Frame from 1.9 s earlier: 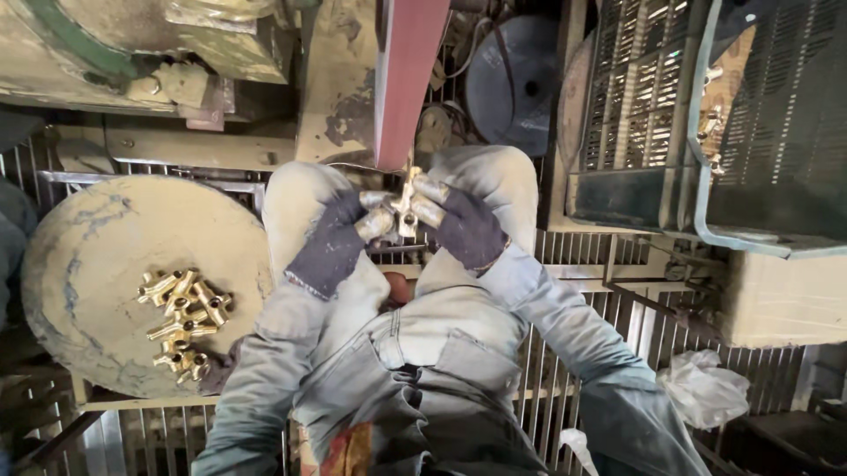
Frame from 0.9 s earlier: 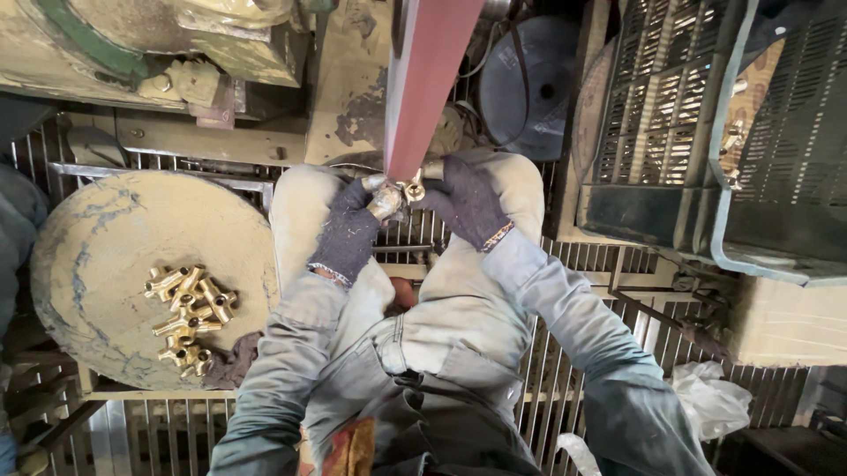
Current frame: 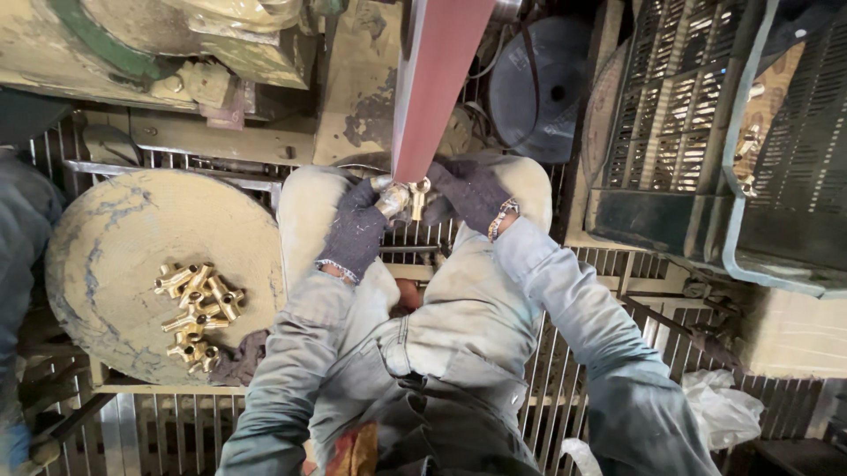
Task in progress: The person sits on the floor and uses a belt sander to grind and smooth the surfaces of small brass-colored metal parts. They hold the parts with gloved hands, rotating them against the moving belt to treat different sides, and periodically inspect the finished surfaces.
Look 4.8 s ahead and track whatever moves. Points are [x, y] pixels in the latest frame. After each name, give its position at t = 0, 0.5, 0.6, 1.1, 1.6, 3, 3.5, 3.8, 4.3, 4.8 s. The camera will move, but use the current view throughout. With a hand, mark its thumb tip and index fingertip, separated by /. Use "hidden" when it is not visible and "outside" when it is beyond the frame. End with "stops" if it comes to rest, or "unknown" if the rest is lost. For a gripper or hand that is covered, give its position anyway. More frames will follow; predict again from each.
brass cross-shaped valve fitting: [418, 194] [422, 250] [421, 272] [413, 282] [419, 271] [413, 187] [420, 200] [437, 256] [427, 265] [428, 279]
left hand: [400, 197]/[403, 181] [390, 275]/[395, 242] [389, 293]/[395, 256] [385, 297]/[391, 266] [389, 286]/[395, 252] [394, 190]/[401, 179] [398, 207]/[406, 197] [399, 271]/[403, 238] [394, 308]/[389, 270] [397, 306]/[388, 271]
right hand: [430, 169]/[434, 182] [434, 263]/[427, 252] [434, 273]/[432, 272] [424, 294]/[427, 269] [432, 286]/[437, 269] [421, 186]/[449, 181] [424, 185]/[421, 207] [437, 266]/[427, 231] [437, 272]/[438, 242] [422, 296]/[434, 257]

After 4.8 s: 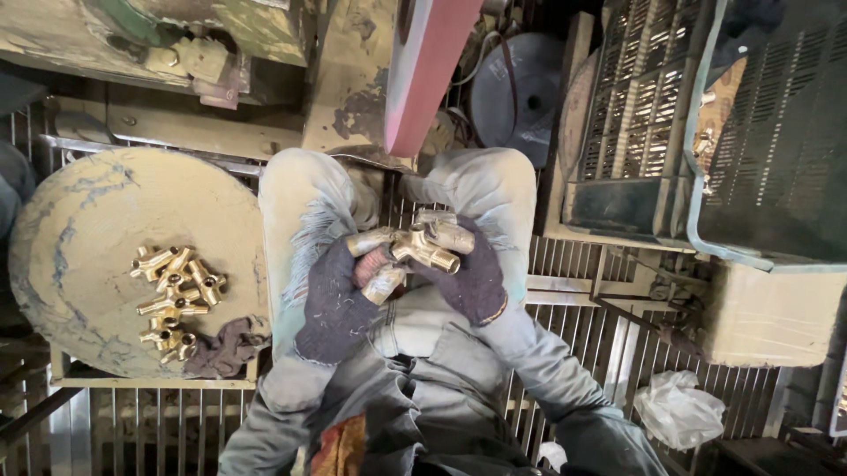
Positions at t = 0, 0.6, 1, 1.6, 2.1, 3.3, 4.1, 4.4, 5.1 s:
brass cross-shaped valve fitting: [422, 250] [417, 197] [410, 163] [408, 163] [417, 242] [422, 244] [415, 264] [416, 255] [414, 188]
left hand: [393, 272]/[385, 239] [395, 208]/[392, 192] [389, 173]/[393, 166] [389, 172]/[390, 168] [397, 257]/[379, 225] [384, 292]/[378, 252] [367, 268]/[370, 245] [372, 252]/[377, 229] [393, 200]/[398, 187]
right hand: [414, 269]/[428, 230] [414, 211]/[425, 185] [406, 176]/[412, 159] [401, 174]/[410, 155] [421, 256]/[436, 227] [438, 257]/[420, 229] [427, 291]/[427, 228] [419, 284]/[428, 227] [408, 208]/[411, 173]

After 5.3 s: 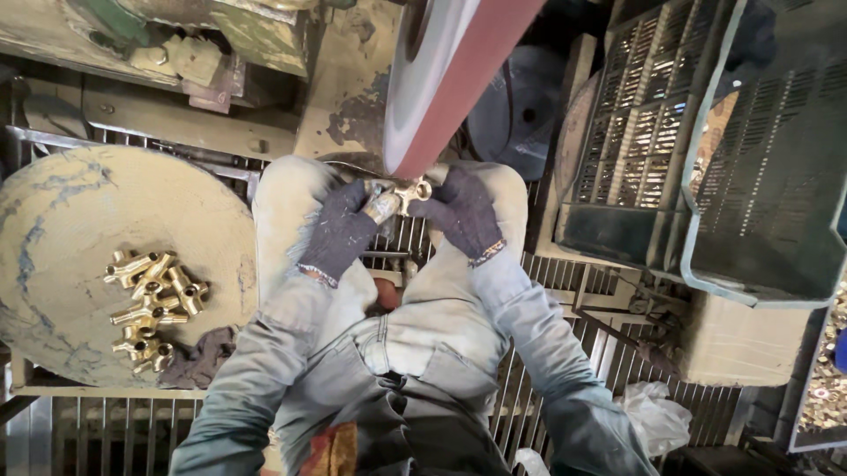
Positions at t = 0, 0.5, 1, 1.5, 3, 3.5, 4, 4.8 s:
brass cross-shaped valve fitting: [412, 193] [406, 186] [403, 195] [424, 246] hidden hidden hidden hidden
brass cross-shaped valve fitting: [187, 290] [187, 290] [187, 290] [187, 290] [187, 290] [191, 295] [287, 293] [428, 296]
left hand: [392, 200]/[397, 192] [388, 189]/[394, 183] [387, 191]/[395, 189] [412, 274]/[404, 246] [230, 287]/[220, 283] [220, 284]/[209, 279] [302, 283]/[311, 271] [395, 291]/[400, 295]
right hand: [405, 208]/[409, 175] [404, 197]/[418, 163] [418, 191]/[415, 173] [432, 260]/[436, 215] unknown

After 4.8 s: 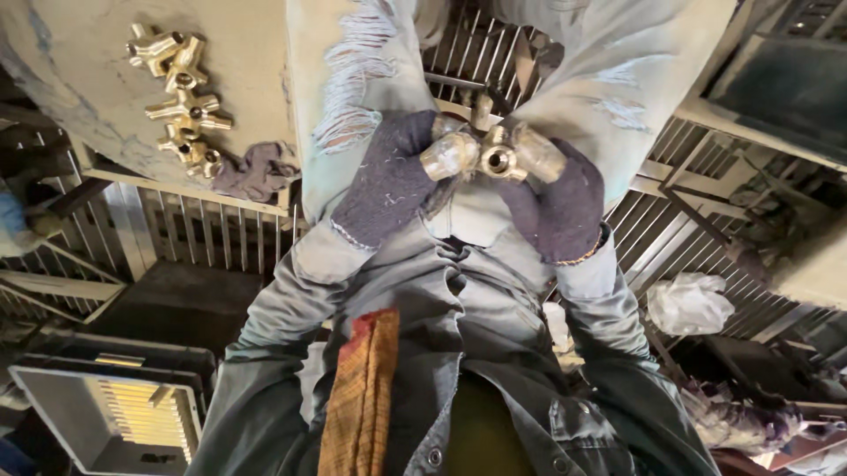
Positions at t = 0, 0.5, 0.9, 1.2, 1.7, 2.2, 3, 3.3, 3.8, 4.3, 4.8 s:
brass cross-shaped valve fitting: [498, 155] [511, 130] [490, 128] [474, 130] [529, 131] [510, 128] [525, 98] [568, 65] [540, 78] [501, 86] [509, 101]
left hand: [462, 148]/[467, 154] [465, 159]/[481, 128] [460, 170]/[469, 151] [444, 171]/[474, 180] [460, 178]/[481, 185] [466, 175]/[462, 141] [450, 102]/[475, 124] [416, 76]/[451, 61] [444, 92]/[465, 71] [454, 109]/[475, 78] [462, 118]/[482, 87]
right hand: [494, 180]/[527, 141] [542, 144]/[545, 112] [509, 160]/[537, 121] [504, 175]/[543, 100] [522, 183]/[509, 112] [491, 184]/[498, 131] [515, 134]/[535, 92] [554, 109]/[555, 72] [524, 116]/[536, 76] [502, 125]/[512, 79] [508, 135]/[521, 94]

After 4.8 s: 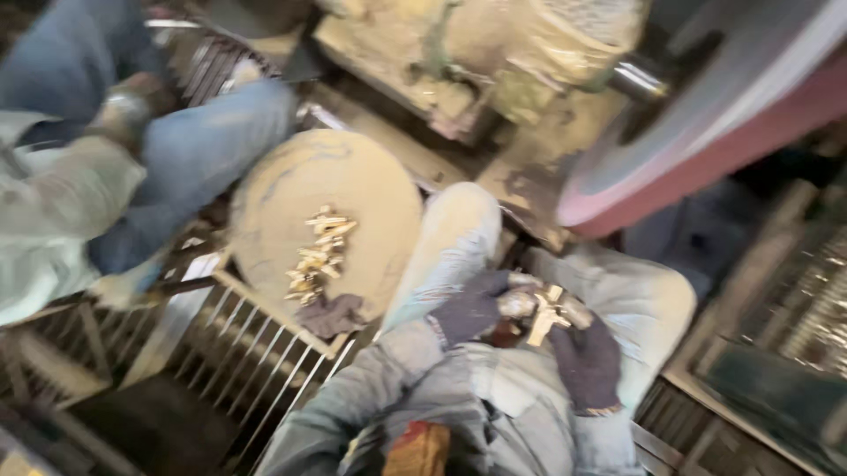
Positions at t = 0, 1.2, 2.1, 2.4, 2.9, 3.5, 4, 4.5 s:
brass cross-shaped valve fitting: [547, 313] [575, 257] [589, 234] [585, 227] [576, 236] [580, 317] [577, 325] [584, 306]
left hand: [525, 300]/[540, 287] [560, 249]/[570, 243] [557, 238]/[559, 229] [564, 240]/[566, 233] [568, 231]/[572, 227] [541, 317]/[555, 295] [548, 342]/[559, 312] [557, 315]/[571, 297]
right hand: [549, 325]/[561, 301] [584, 275]/[602, 257] [598, 244]/[597, 239] [600, 239]/[599, 245] [613, 228]/[592, 243] [582, 329]/[575, 317] [589, 342]/[592, 329] [582, 329]/[610, 304]

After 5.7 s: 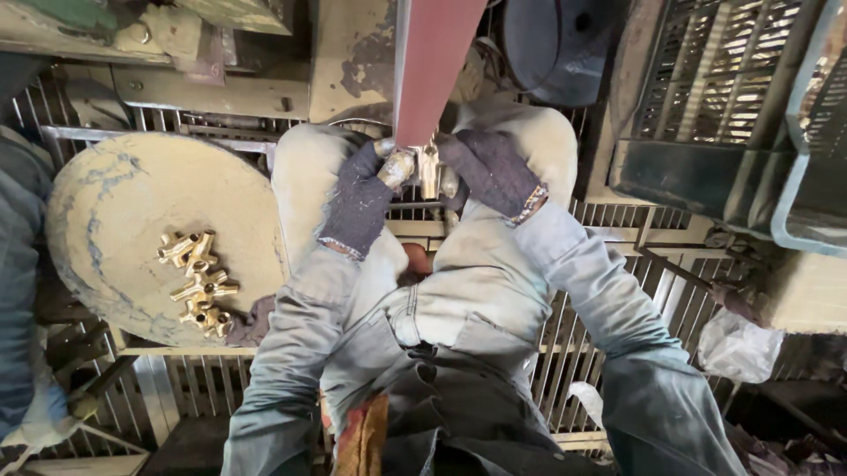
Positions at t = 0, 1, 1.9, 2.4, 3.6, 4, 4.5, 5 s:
brass cross-shaped valve fitting: [427, 167] [430, 271] [437, 285] [444, 277] [407, 281] [383, 271] [406, 189] [425, 178]
left hand: [402, 162]/[407, 149] [399, 298]/[400, 273] [357, 229]/[368, 223] [403, 268]/[414, 266] [384, 304]/[390, 265] [356, 294]/[360, 260] [391, 204]/[402, 184] [398, 181]/[405, 167]
right hand: [446, 159]/[438, 157] [447, 296]/[433, 269] [454, 322]/[430, 250] [456, 296]/[443, 252] [424, 290]/[424, 255] [414, 281]/[407, 271] [437, 205]/[447, 177] [446, 190]/[440, 174]

